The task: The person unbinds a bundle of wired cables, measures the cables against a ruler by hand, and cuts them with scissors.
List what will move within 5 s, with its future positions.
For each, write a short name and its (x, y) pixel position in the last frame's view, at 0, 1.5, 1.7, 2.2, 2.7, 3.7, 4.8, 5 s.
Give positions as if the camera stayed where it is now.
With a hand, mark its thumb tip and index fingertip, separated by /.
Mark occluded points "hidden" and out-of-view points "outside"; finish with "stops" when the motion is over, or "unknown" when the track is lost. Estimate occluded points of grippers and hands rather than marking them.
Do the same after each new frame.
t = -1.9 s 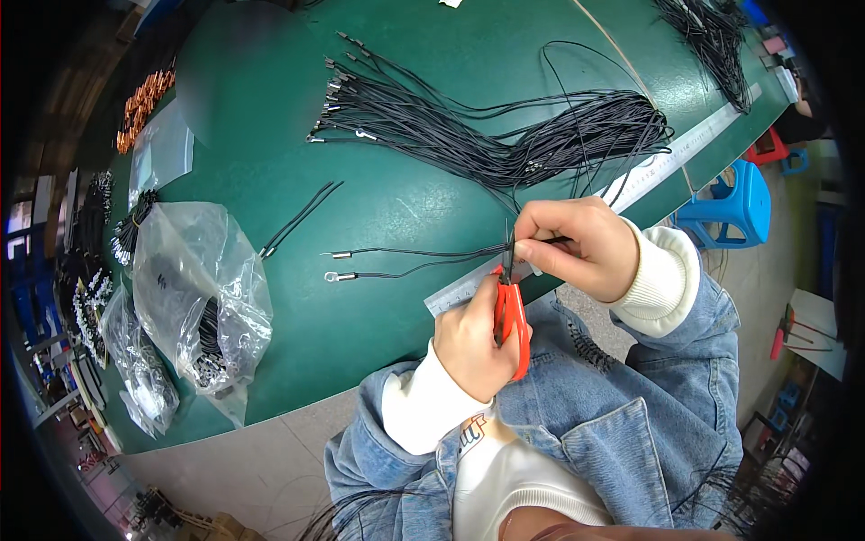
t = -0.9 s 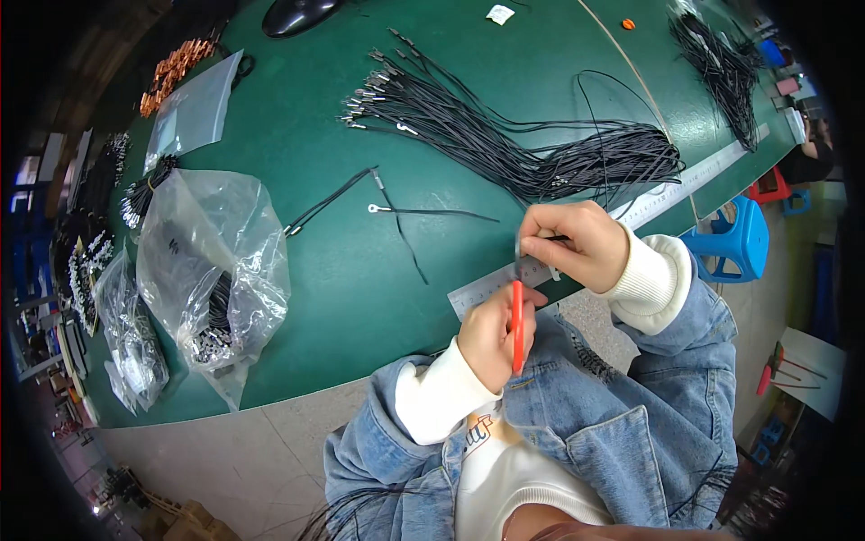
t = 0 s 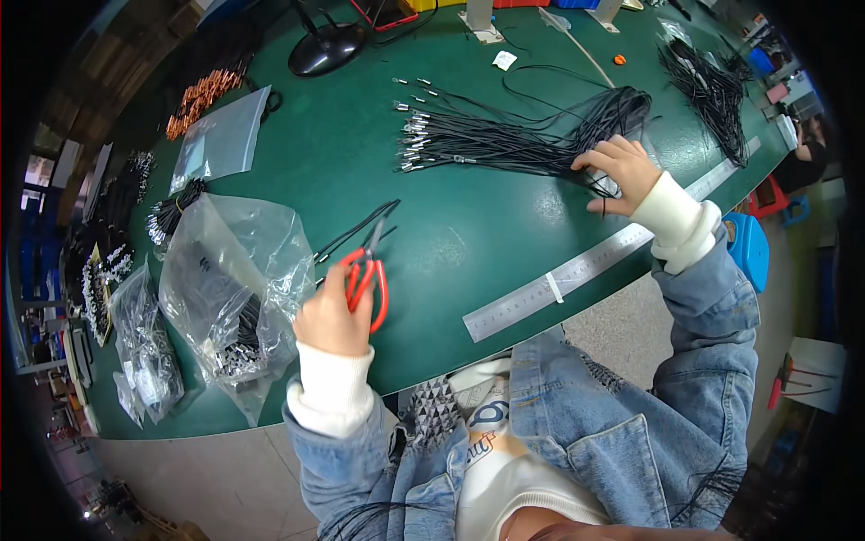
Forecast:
red-handled scissors: (366, 273) (374, 301) stops
large bundle of black cables: (541, 146) (526, 188) stops
pair of black cables with ring terminals: hidden (522, 280) (529, 299) (494, 317) (496, 324) (501, 322) (514, 319) (515, 319)
left hand: (365, 284)/(349, 271) (491, 325)/(477, 272) (497, 328)/(501, 312) (461, 339)/(464, 330) stops
right hand: (594, 195)/(579, 172) (554, 275)/(535, 263) (550, 300)/(536, 285) (528, 308)/(525, 301) (530, 312)/(534, 305) (539, 310)/(544, 302) (565, 300)/(574, 296) (564, 299)/(573, 294)

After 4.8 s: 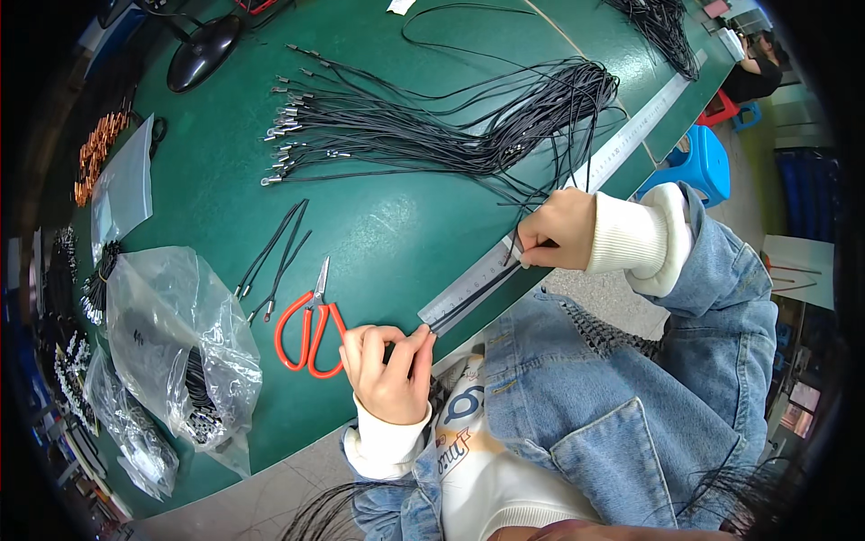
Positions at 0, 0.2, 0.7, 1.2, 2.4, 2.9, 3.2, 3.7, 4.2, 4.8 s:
red-handled scissors: (312, 321) (312, 321) (312, 321) (312, 321) (318, 319) (483, 393) (503, 331) (520, 300) (521, 293) (514, 291)
pair of black cables with ring terminals: (476, 295) (476, 297) (479, 294) (469, 301) (471, 295) (451, 283) (426, 288) (427, 279) (422, 272) (413, 273)
right hand: (528, 262)/(538, 254) (527, 261)/(537, 252) (532, 256)/(542, 248) (528, 257)/(540, 250) (529, 253)/(539, 248) (524, 250)/(525, 248) (520, 248)/(520, 246) (526, 246)/(527, 244) (521, 241)/(527, 242) (507, 241)/(510, 239)

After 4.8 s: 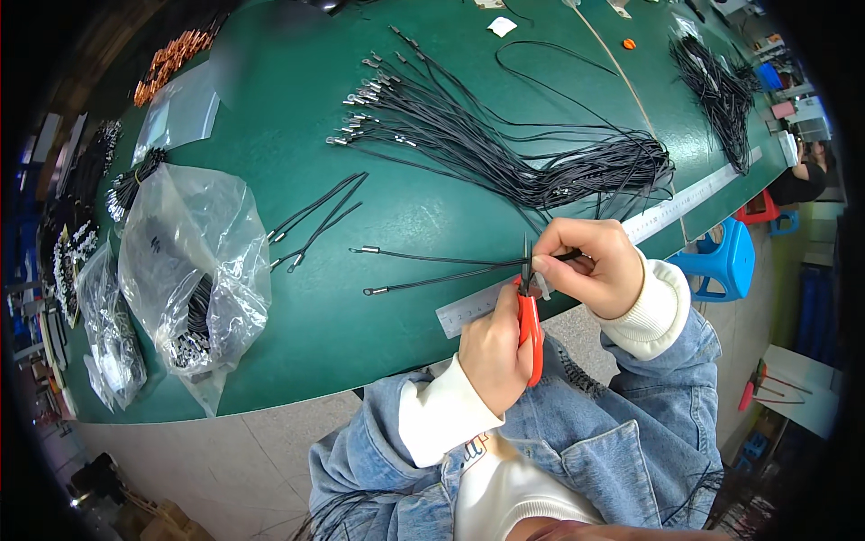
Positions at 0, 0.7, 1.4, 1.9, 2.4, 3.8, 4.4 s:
red-handled scissors: (528, 316) (510, 314) (437, 250) (335, 263) (326, 293) stops
large bundle of black cables: (508, 172) (508, 172) (502, 156) (513, 147) (492, 129) (529, 167) (529, 167)
pair of black cables with ring terminals: (446, 269) (423, 268) (476, 255) (314, 232) stops
pair of black cables with ring terminals: hidden hidden hidden hidden (435, 176) (481, 311) (473, 313)
left hand: (533, 323)/(519, 284) (523, 306)/(531, 307) (427, 274)/(418, 243) (333, 277)/(315, 267) (332, 324)/(313, 307) (432, 332)/(437, 324) (433, 338)/(436, 332)
right hand: (539, 266)/(542, 265) (512, 256)/(514, 255) (532, 231)/(537, 192) (562, 197)/(557, 173) (484, 189)/(486, 174) (527, 296)/(526, 288) (516, 302)/(522, 295)

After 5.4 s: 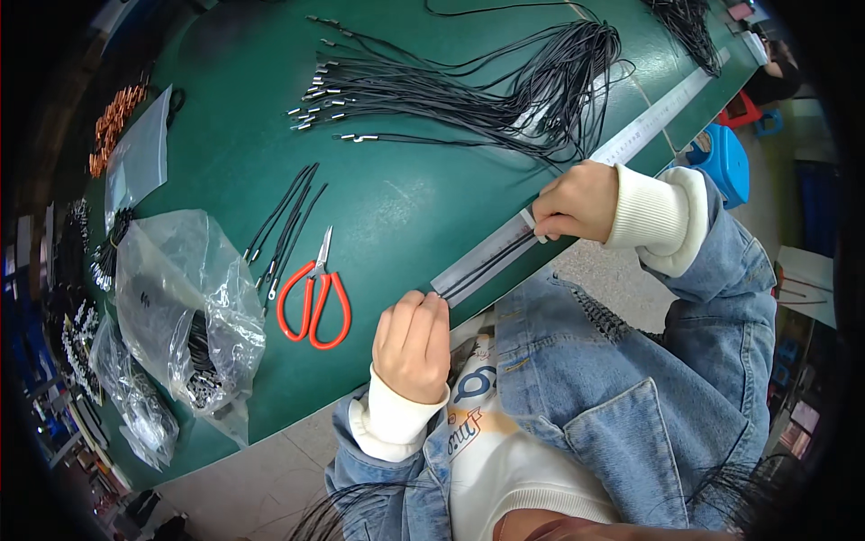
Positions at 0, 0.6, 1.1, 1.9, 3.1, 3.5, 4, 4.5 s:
red-handled scissors: (316, 292) (316, 292) (316, 292) (316, 292) (316, 292) (316, 290) (478, 368) (522, 301)
pair of black cables with ring terminals: (487, 265) (488, 269) (488, 266) (460, 268) (481, 263) (473, 261) (438, 233) (435, 245)
left hand: (435, 319)/(442, 302) (434, 322)/(440, 305) (433, 321)/(440, 304) (426, 321)/(428, 308) (418, 322)/(418, 301) (312, 323)/(299, 294) (485, 358)/(486, 322) (516, 316)/(515, 276)
right hand: (541, 233)/(550, 228) (540, 229)/(557, 226) (541, 225)/(554, 227) (528, 234)/(535, 225) (545, 219)/(552, 222) (543, 216)/(548, 224) (534, 226)/(543, 240) (542, 236)/(552, 244)

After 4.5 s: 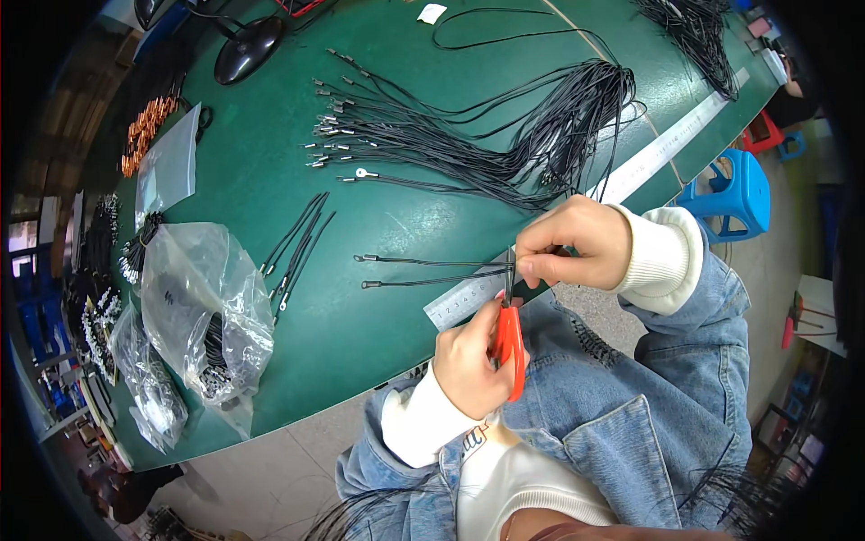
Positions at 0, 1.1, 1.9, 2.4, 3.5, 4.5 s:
red-handled scissors: (510, 331) (519, 321) (506, 322) (320, 359) hidden (299, 344)
large bundle of black cables: (500, 160) (500, 160) (500, 160) (500, 160) (500, 160) (507, 115)
pair of black cables with ring terminals: (435, 272) (448, 260) (435, 268) (383, 281) (394, 263) (297, 248)
left hand: (506, 344)/(508, 306) (518, 334)/(511, 293) (512, 322)/(514, 299) (336, 354)/(316, 342) (378, 268)/(375, 257) (394, 362)/(386, 347)
right hand: (529, 270)/(541, 279) (530, 271)/(541, 271) (516, 264)/(528, 272) (504, 254)/(517, 267) (495, 252)/(503, 251) (501, 147)/(505, 132)

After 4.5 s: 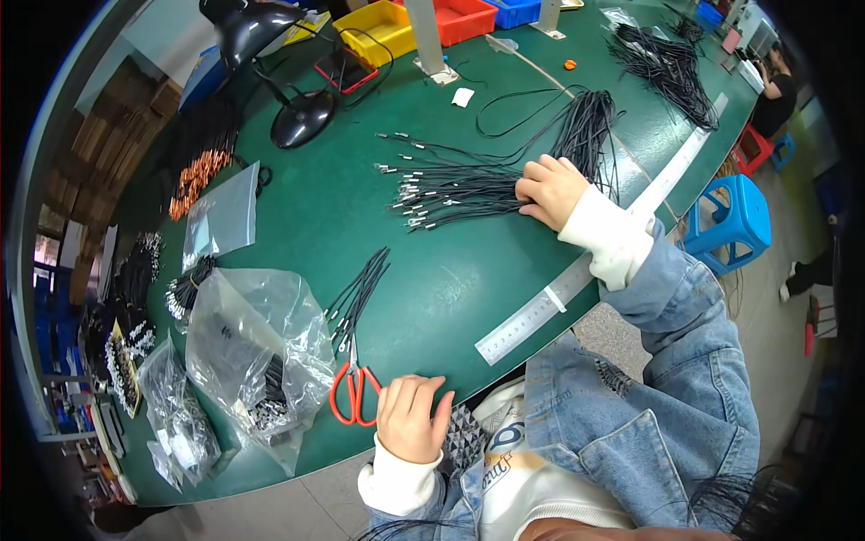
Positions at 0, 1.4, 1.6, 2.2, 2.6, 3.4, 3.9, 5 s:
pair of black cables with ring terminals: hidden (497, 283) (515, 322) (512, 334) (513, 353) (498, 350) (497, 350) (524, 334)
left hand: (445, 397)/(439, 382) (455, 377)/(450, 359) (460, 377)/(447, 352) (488, 358)/(482, 340) (498, 371)/(499, 356) (477, 377)/(481, 366) stops
right hand: (525, 210)/(527, 197) (532, 270)/(523, 259) (545, 299)/(535, 296) (541, 326)/(535, 325) (531, 345)/(534, 344) (526, 335)/(529, 333) (519, 337)/(527, 331) (571, 306)/(578, 307)

